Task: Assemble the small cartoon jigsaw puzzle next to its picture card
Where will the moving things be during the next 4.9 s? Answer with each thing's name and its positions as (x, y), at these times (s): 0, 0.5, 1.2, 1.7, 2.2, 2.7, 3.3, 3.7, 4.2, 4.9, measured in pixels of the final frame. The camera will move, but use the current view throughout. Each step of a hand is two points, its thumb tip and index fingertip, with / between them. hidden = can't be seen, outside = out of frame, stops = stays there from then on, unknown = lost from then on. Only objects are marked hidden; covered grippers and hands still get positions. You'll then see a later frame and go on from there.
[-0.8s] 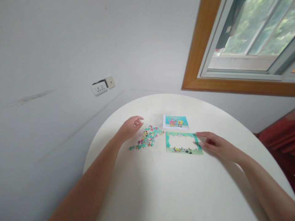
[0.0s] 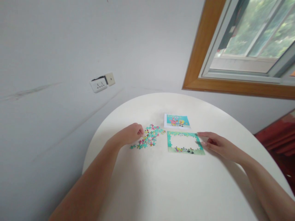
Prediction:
left hand: (140, 135)/(142, 136) (140, 132)/(143, 134) (152, 135)/(156, 133) (142, 138)/(145, 135) (141, 140)/(142, 140) (144, 136)/(144, 137) (150, 136)/(146, 135) (146, 131)/(145, 131) (139, 128)/(143, 128) (146, 130)/(145, 130)

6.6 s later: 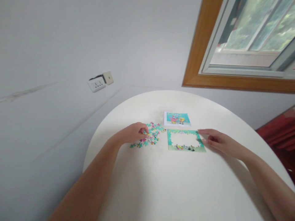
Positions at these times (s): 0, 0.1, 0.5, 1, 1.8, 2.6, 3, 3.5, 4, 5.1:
small multicolored jigsaw piece: hidden hidden hidden hidden (148, 137) (155, 130) (170, 135) (179, 138) (185, 135) (183, 135)
left hand: (147, 136)/(146, 135) (145, 132)/(145, 132) (142, 132)/(143, 132) (146, 139)/(147, 136) (147, 140)/(148, 138) (157, 133)/(156, 134) (169, 137)/(170, 135) (175, 137)/(177, 136) (172, 134)/(175, 133) (170, 134)/(175, 134)

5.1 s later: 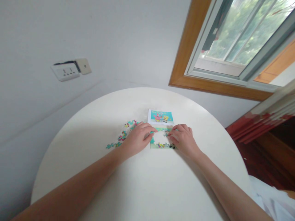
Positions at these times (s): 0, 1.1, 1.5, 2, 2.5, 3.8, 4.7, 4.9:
small multicolored jigsaw piece: (166, 134) (167, 136) (167, 138) (166, 140) (166, 141) stops
left hand: (152, 133)/(158, 133) (151, 133)/(156, 132) (152, 133)/(157, 132) (152, 133)/(157, 132) (152, 133)/(157, 133) (155, 139)/(159, 138) (157, 147)/(166, 147) (157, 147)/(166, 147)
right hand: (170, 136)/(168, 136) (170, 140)/(168, 137) (172, 138)/(169, 139) (172, 139)/(167, 142) stops

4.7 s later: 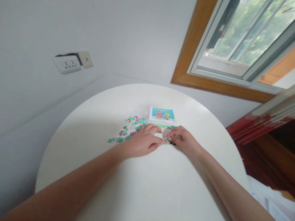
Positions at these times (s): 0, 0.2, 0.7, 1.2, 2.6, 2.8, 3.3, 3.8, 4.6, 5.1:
small multicolored jigsaw piece: (166, 139) (166, 139) (164, 136) (176, 130) (180, 130) stops
teal jigsaw piece: (111, 141) (111, 141) (111, 141) (111, 141) (111, 141) (112, 141) (122, 137) stops
left hand: (158, 143)/(166, 144) (158, 143)/(166, 144) (162, 139)/(163, 139) (133, 116)/(132, 118) (115, 135)/(118, 134) (109, 141)/(113, 137) (116, 137)/(120, 136) (123, 126)/(127, 124) (125, 125)/(128, 125) (127, 119)/(129, 118)
right hand: (170, 137)/(166, 139) (170, 137)/(166, 139) (168, 137)/(166, 139) (179, 130)/(176, 131) (182, 130)/(180, 131) stops

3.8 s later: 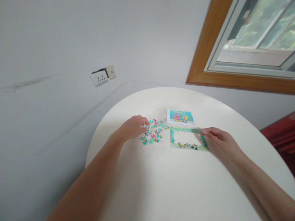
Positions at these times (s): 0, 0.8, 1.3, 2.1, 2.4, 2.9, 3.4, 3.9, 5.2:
left hand: (144, 128)/(147, 126) (146, 127)/(148, 127) (147, 121)/(149, 120) (151, 127)/(152, 124) (151, 127)/(152, 129) (152, 125)/(150, 129) (151, 124)/(148, 128) (149, 131)/(152, 130) (148, 129)/(151, 130)
right hand: (204, 132)/(201, 133) (203, 132)/(201, 134) (203, 132)/(201, 135) (203, 133)/(201, 135) (203, 133)/(200, 135) (204, 133)/(201, 136) (203, 133)/(201, 136) (203, 134)/(200, 136) (165, 140)/(161, 139)

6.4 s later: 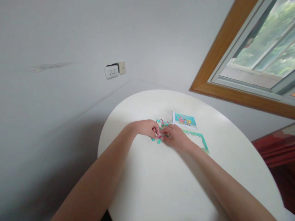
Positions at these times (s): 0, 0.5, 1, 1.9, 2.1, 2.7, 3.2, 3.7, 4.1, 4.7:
pink jigsaw piece: (160, 137) (159, 137) (160, 136) (193, 134) (194, 133) (192, 136) (187, 139) (185, 139) stops
left hand: (155, 139)/(157, 136) (155, 140)/(158, 136) (156, 138)/(157, 138) (179, 139)/(183, 140) (178, 138)/(182, 139) (178, 139)/(182, 141) (177, 140)/(183, 143) (178, 140)/(183, 143) (178, 139)/(183, 142) (163, 117)/(166, 119)
right hand: (163, 137)/(160, 135) (163, 137)/(161, 138) (163, 138)/(162, 136) (193, 134)/(195, 134) (195, 133)/(196, 133) (193, 134)/(192, 135) (189, 139)/(182, 139) (187, 140)/(181, 140) (192, 137)/(185, 136) (191, 142)/(184, 141)

